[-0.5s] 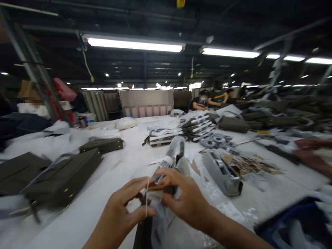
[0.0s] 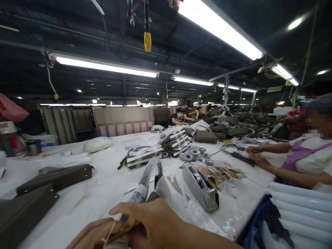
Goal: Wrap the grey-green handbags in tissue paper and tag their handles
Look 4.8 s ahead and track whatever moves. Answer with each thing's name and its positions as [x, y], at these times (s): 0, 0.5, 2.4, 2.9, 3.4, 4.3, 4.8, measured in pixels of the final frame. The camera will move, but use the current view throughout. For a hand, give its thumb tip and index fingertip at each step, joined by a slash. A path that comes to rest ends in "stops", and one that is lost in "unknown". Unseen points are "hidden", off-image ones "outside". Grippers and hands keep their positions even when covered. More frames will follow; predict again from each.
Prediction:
wrapped grey-green handbag: [145, 204] [129, 248] [125, 244] [136, 230] [136, 200] [142, 148] [147, 147]
brown hang tag with string: [118, 234] outside outside outside [123, 199] hidden hidden
grey-green handbag with gold clasp: [57, 178] [57, 178] [57, 178] [57, 178] [57, 178] [57, 178] [63, 174]
right hand: [127, 241]/[111, 214] outside/[107, 213] [121, 248]/outside [166, 221]/[158, 211] [156, 199]/[148, 191] [146, 150]/[143, 142] unknown

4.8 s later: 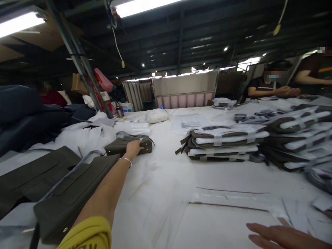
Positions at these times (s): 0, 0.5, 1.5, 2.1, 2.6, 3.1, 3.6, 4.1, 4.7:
grey-green handbag with gold clasp: [129, 145] [114, 104] hidden outside outside outside outside outside outside
left hand: [145, 145]/[143, 142] [87, 86]/[101, 93] unknown

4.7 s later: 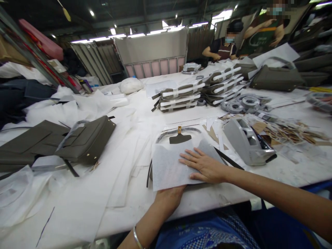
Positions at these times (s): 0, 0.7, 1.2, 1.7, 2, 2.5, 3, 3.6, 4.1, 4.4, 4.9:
tissue paper sheet: [183, 165] [186, 164] [187, 164] [186, 163] [187, 162] [187, 164] [185, 153] [185, 156] [185, 160] [186, 161] [191, 163]
left hand: [182, 188]/[190, 176] [184, 173]/[183, 156] [184, 173]/[183, 157] [186, 174]/[186, 163] [184, 171]/[185, 161] [181, 177]/[185, 159] [177, 156]/[178, 149] [177, 154]/[172, 153] [178, 155]/[173, 154] [181, 159]/[184, 154] [188, 178]/[188, 160]
right hand: [191, 179]/[179, 162] [193, 176]/[184, 165] [195, 175]/[188, 172] [195, 169]/[188, 168] [195, 168]/[186, 166] [198, 176]/[187, 163] [195, 154]/[189, 149] [192, 149]/[193, 148] [190, 147]/[196, 152] [190, 150]/[195, 153] [181, 132]/[179, 131]

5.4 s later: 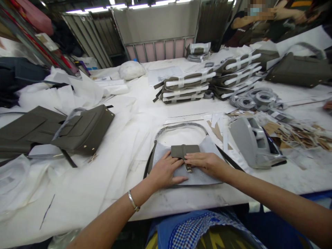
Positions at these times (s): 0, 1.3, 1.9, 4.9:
tissue paper sheet: [189, 169] [190, 167] [177, 162] hidden
left hand: [187, 180]/[187, 161] [184, 186]/[193, 178] [178, 179]/[190, 177] unknown
right hand: [194, 164]/[185, 163] [192, 153]/[188, 153] [260, 199]/[247, 189] unknown

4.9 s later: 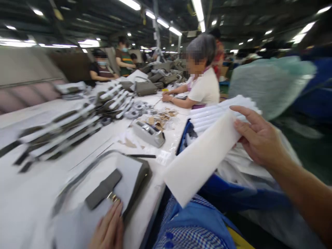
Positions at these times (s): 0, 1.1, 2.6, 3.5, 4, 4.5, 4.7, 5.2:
grey-green handbag with gold clasp: hidden [103, 205] [107, 204] [103, 208] [105, 203] [106, 198] [110, 199] [112, 194]
tissue paper sheet: hidden [109, 204] [109, 204] [109, 204] [109, 204] [109, 204] [109, 204] [116, 194]
flat white foam strip: [202, 158] [100, 215] [101, 216] [108, 209] [107, 207] [106, 206] [111, 202] [114, 194]
white foam tube: hidden hidden hidden hidden hidden [163, 166] [162, 180] [137, 210]
right hand: [232, 123]/[227, 111] [118, 202]/[99, 203] [94, 206]/[85, 213] [151, 171]/[145, 171] [206, 129]/[203, 127] [166, 174]/[158, 163] [165, 186]/[156, 184] [153, 186]/[139, 193]

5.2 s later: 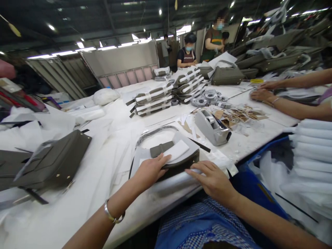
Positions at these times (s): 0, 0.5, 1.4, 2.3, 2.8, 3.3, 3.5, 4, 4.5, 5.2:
grey-green handbag with gold clasp: [166, 156] [165, 157] [165, 158] [166, 159] [165, 158] [163, 160] [160, 161] [159, 160] [155, 157] [156, 158]
tissue paper sheet: [169, 158] [166, 159] [164, 164] [164, 164] [164, 164] [164, 164] [159, 167] [156, 164] [148, 164] [151, 162]
flat white foam strip: [167, 156] [164, 157] [165, 160] [165, 160] [166, 160] [162, 161] [158, 163] [153, 163] [146, 162] [151, 159]
white foam tube: [179, 180] [176, 169] hidden hidden hidden hidden hidden hidden hidden hidden
left hand: [164, 170]/[169, 156] [165, 174]/[169, 157] [178, 166]/[179, 155] [178, 167]/[179, 155] [178, 168]/[180, 156] [175, 168]/[181, 156] [172, 169]/[177, 157] [168, 168]/[170, 156] [162, 164]/[161, 151] [164, 165]/[167, 152]
right hand: [199, 174]/[186, 170] [186, 175]/[176, 171] [190, 163]/[180, 159] [173, 140]/[173, 141] [192, 137]/[193, 143] [193, 163]/[194, 164] [192, 165]/[190, 165] [196, 163]/[188, 155] [205, 156]/[206, 157] unknown

